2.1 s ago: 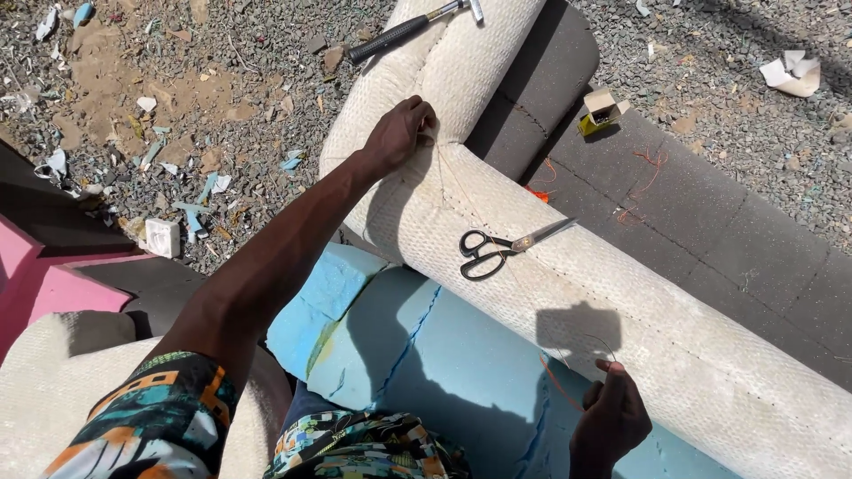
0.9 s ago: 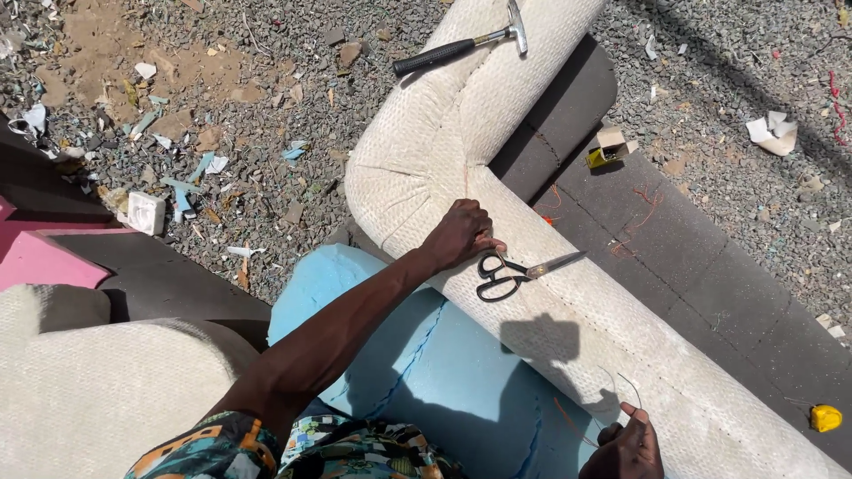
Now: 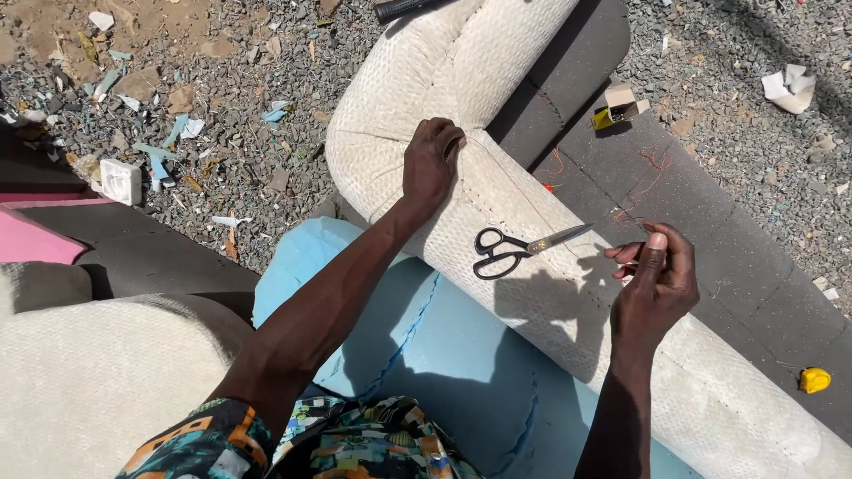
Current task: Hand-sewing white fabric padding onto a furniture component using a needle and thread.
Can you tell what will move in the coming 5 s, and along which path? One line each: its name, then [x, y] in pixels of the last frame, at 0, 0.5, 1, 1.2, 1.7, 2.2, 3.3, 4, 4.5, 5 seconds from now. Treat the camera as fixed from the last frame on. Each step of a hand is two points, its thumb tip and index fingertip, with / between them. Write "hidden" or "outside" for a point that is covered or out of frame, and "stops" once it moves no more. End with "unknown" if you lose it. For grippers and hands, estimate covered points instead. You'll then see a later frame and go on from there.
curved metal needle: [635, 220] [463, 103] [461, 102] [460, 102] [459, 101] [463, 110] [470, 121] [468, 143] [466, 132] [467, 128]
orange sewing thread: [539, 210] [470, 129] [471, 126] [471, 125] [472, 123] [473, 129] [493, 134] [492, 119] [485, 132] [489, 134]
left hand: [460, 138]/[462, 137] [455, 142]/[456, 145] [462, 144]/[471, 141] [461, 146]/[471, 144] [457, 148]/[458, 150] [463, 149]/[464, 156] [461, 154]/[457, 159] [461, 151]/[459, 151] [459, 148]/[456, 149] [467, 153]/[470, 150]
right hand: [661, 237]/[644, 228] [478, 93]/[475, 96] [501, 97]/[499, 102] [505, 110]/[507, 93] [474, 87]/[468, 91] [477, 97]/[473, 105] [476, 118]/[483, 108] [472, 138]/[480, 130] [467, 126]/[474, 120] [468, 116]/[473, 124]

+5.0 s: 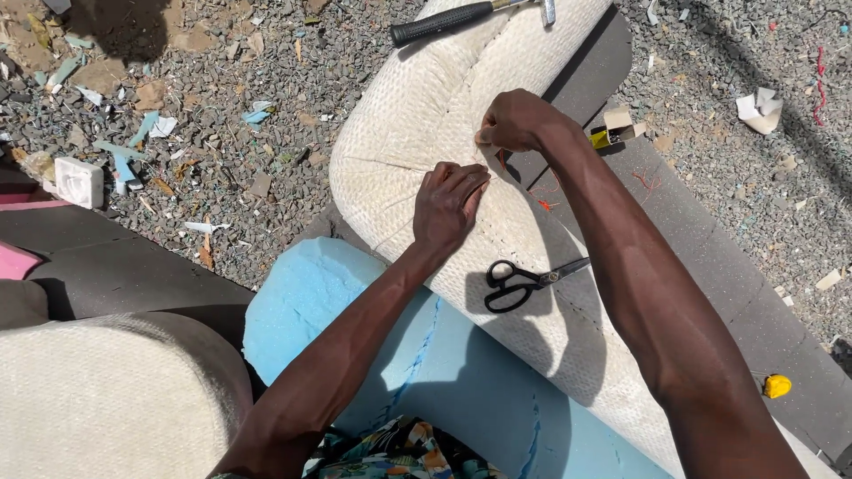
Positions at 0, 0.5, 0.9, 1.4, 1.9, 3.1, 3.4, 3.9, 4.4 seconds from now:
curved metal needle: [479, 150] [487, 176] [487, 169] [496, 272] hidden [516, 293] [564, 270] [548, 273] [514, 277]
orange sewing thread: [502, 157] [489, 164] [484, 141] [480, 164] [487, 156] [499, 214] [495, 228] [491, 245] [486, 251]
left hand: [486, 182]/[489, 178] [483, 193]/[484, 183] [490, 184]/[485, 180] [471, 190]/[473, 201] [478, 189]/[467, 193] [493, 244]/[488, 262] [499, 268]/[496, 269] [515, 323]/[516, 303] [505, 333]/[513, 316]
right hand: [481, 138]/[485, 146] [484, 147]/[487, 157] [498, 156]/[516, 138] [505, 271]/[509, 263] [471, 213]/[469, 191] [526, 305]/[511, 302] [588, 295]/[555, 289] [571, 300]/[530, 281] [541, 311]/[504, 285]

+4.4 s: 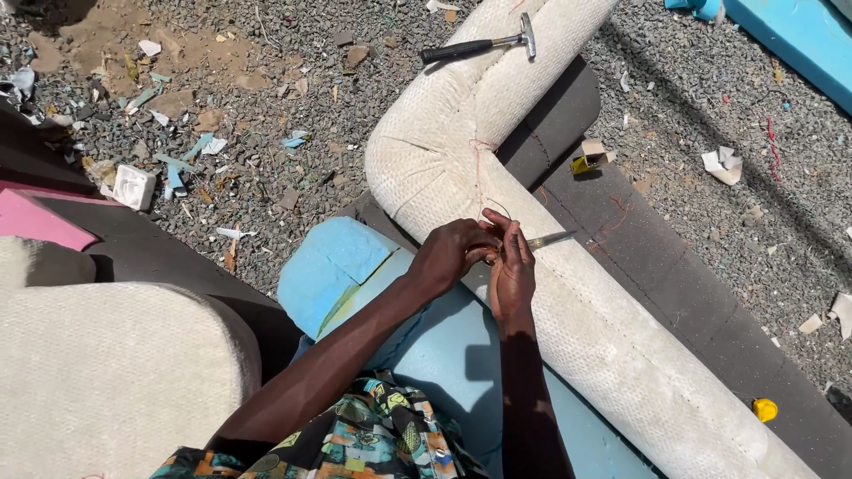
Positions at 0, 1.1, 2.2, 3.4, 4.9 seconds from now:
curved metal needle: [499, 204] [512, 210] [525, 207] [535, 215] [550, 261]
orange sewing thread: [479, 186] [486, 200] [490, 212] [476, 286] [502, 219]
left hand: [493, 252]/[499, 241] [452, 288]/[453, 276] [458, 286]/[464, 286] [423, 329]/[430, 328] [493, 259]/[501, 232]
right hand: [518, 224]/[492, 214] [523, 232]/[499, 222] [535, 231]/[509, 219] [543, 238]/[517, 225] [563, 281]/[541, 275]

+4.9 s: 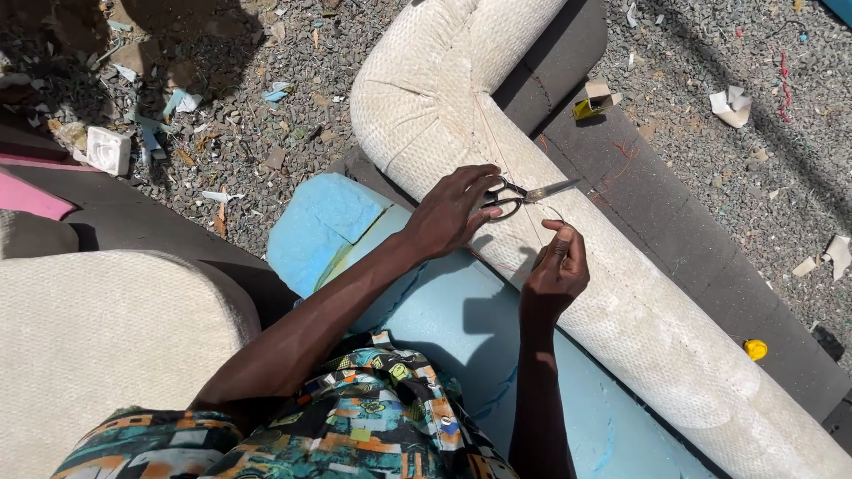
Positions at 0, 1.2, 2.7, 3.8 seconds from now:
curved metal needle: [555, 210] [528, 235] [510, 254] [484, 67]
orange sewing thread: [503, 166] [460, 172] [444, 291] [475, 124]
left hand: [493, 211]/[501, 181] [499, 243]/[464, 238] [396, 249]/[393, 246] [461, 88]/[469, 64]
right hand: [569, 232]/[545, 226] [545, 257]/[535, 248] [518, 279]/[508, 272] [496, 58]/[487, 69]

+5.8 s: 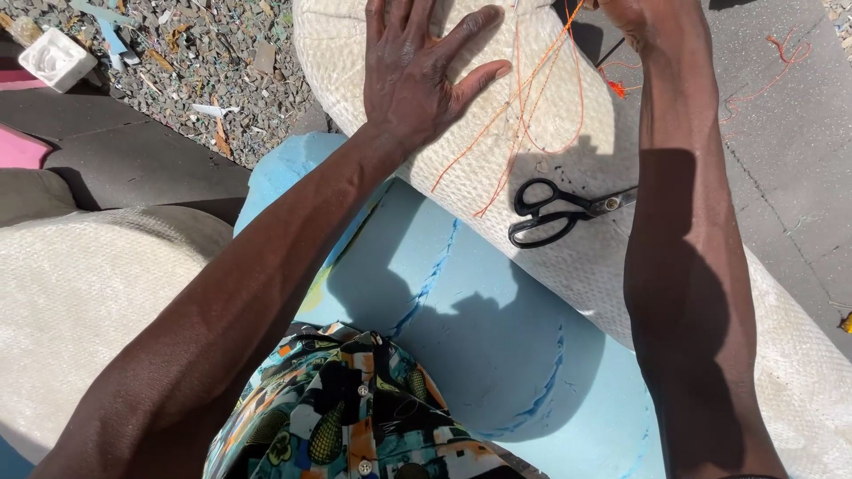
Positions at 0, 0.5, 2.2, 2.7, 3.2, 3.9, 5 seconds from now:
curved metal needle: hidden hidden hidden [523, 33] [528, 46] [536, 13] [527, 18]
left hand: [508, 61]/[496, 5] [512, 61]/[495, 1] [526, 73]/[505, 4] [527, 92]/[512, 28] [528, 98]/[511, 35] [527, 94]/[514, 27] [522, 99]/[512, 29]

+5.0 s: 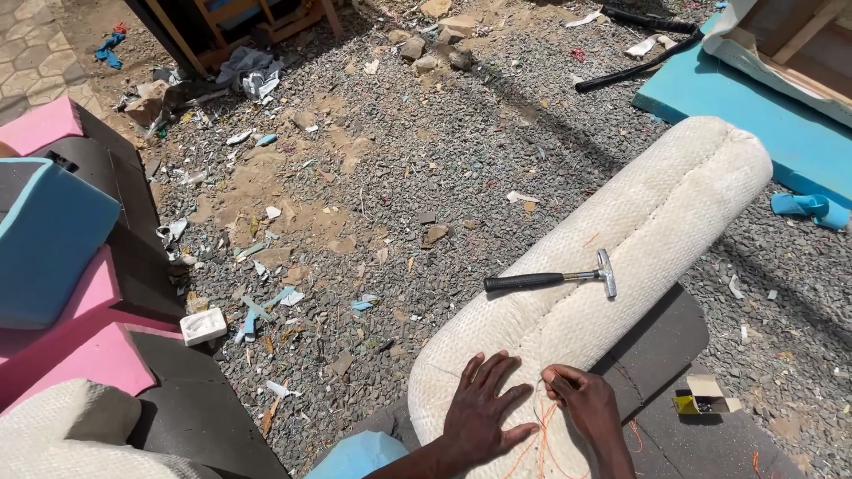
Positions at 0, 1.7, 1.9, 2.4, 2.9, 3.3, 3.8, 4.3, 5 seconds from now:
curved metal needle: [541, 382] [546, 388] [544, 388] hidden hidden hidden hidden outside outside
orange sewing thread: [543, 432] [540, 444] [531, 456] [529, 453] [548, 437] [529, 461] outside outside outside
left hand: [538, 426]/[532, 385] [532, 424]/[533, 415] [529, 426]/[539, 416] [538, 417]/[532, 415] [539, 425]/[535, 424] outside outside [546, 397]/[526, 391] outside
right hand: [544, 372]/[543, 378] [567, 407]/[557, 392] [563, 410]/[551, 380] outside outside/[576, 478] outside outside outside outside

